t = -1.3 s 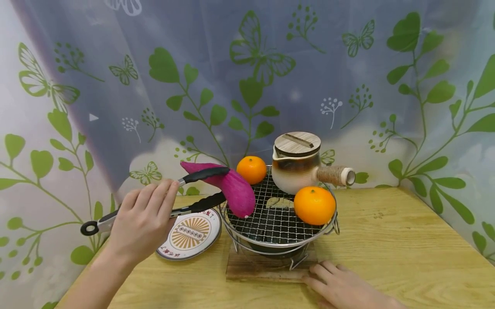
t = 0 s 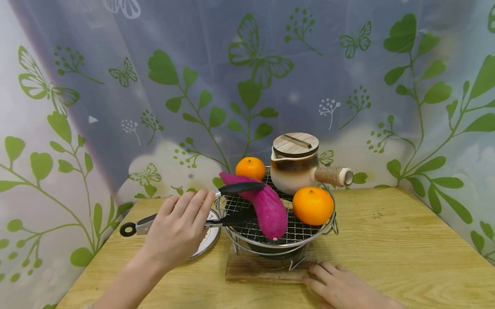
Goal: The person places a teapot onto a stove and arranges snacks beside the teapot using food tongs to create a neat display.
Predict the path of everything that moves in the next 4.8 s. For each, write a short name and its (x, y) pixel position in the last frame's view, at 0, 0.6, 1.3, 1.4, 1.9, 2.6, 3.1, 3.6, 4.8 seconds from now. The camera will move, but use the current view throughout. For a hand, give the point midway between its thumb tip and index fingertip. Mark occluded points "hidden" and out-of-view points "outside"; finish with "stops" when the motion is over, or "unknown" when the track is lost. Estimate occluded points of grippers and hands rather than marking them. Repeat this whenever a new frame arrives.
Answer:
black-tipped metal food tongs: (204, 211) (207, 215) (212, 224) (212, 224) (212, 224) (199, 222) (187, 219) (168, 215) (128, 208)
left hand: (212, 203) (215, 205) (223, 212) (223, 212) (223, 210) (210, 208) (199, 205) (185, 204) (144, 200)

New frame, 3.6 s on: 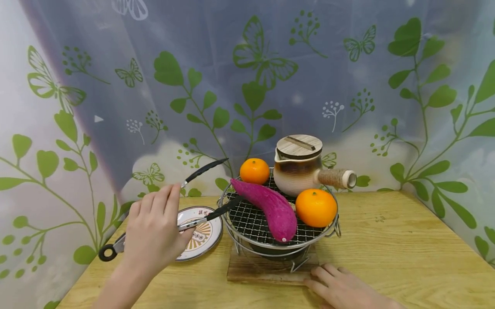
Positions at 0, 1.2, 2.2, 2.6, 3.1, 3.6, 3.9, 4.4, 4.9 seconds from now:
black-tipped metal food tongs: (172, 214) (132, 207) (120, 229) (117, 236) (118, 240) (121, 244) (124, 244) (127, 242) (128, 241)
left hand: (189, 204) (148, 199) (133, 220) (131, 228) (132, 233) (135, 238) (137, 236) (141, 236) (143, 237)

